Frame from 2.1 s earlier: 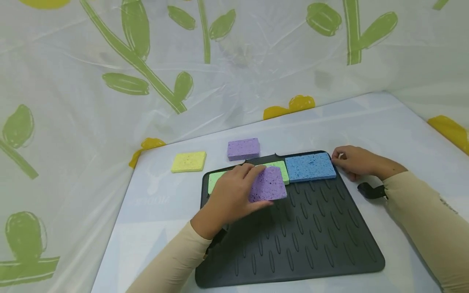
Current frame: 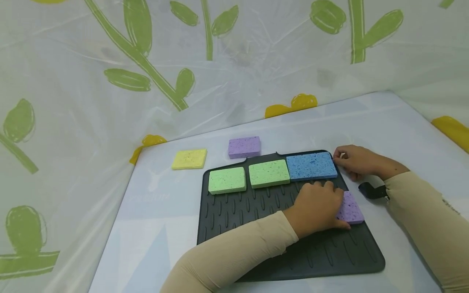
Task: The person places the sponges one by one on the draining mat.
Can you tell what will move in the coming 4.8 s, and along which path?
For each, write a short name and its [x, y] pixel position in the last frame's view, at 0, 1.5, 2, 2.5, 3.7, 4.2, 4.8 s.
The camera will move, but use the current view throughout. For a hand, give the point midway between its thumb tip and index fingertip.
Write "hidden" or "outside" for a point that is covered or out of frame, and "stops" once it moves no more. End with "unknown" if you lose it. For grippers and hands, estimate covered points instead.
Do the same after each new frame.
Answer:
left hand: [343, 214] [262, 155] [245, 147] [243, 149] [242, 148] [239, 143] [232, 147]

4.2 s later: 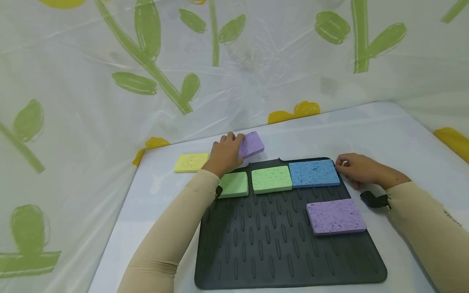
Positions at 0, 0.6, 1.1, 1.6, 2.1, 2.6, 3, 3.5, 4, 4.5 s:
purple sponge: [248, 146] [241, 148] [247, 163] [255, 178] [264, 194] [273, 204] [278, 212] stops
left hand: [242, 148] [235, 151] [240, 170] [247, 186] [255, 203] [265, 213] [271, 219] [273, 219] [273, 220] [267, 202]

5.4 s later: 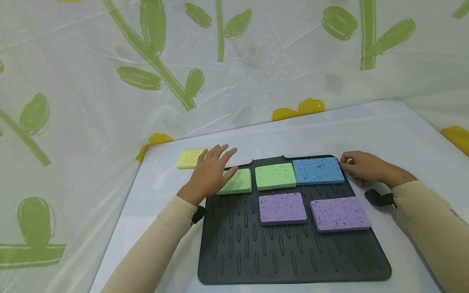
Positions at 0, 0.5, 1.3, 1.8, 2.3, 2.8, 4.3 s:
yellow sponge: [193, 159] [193, 159] [193, 159] [197, 156] [199, 156] [201, 157] [204, 165]
left hand: [234, 159] [219, 152] [204, 156] [200, 158] [199, 159] [199, 161] [196, 167]

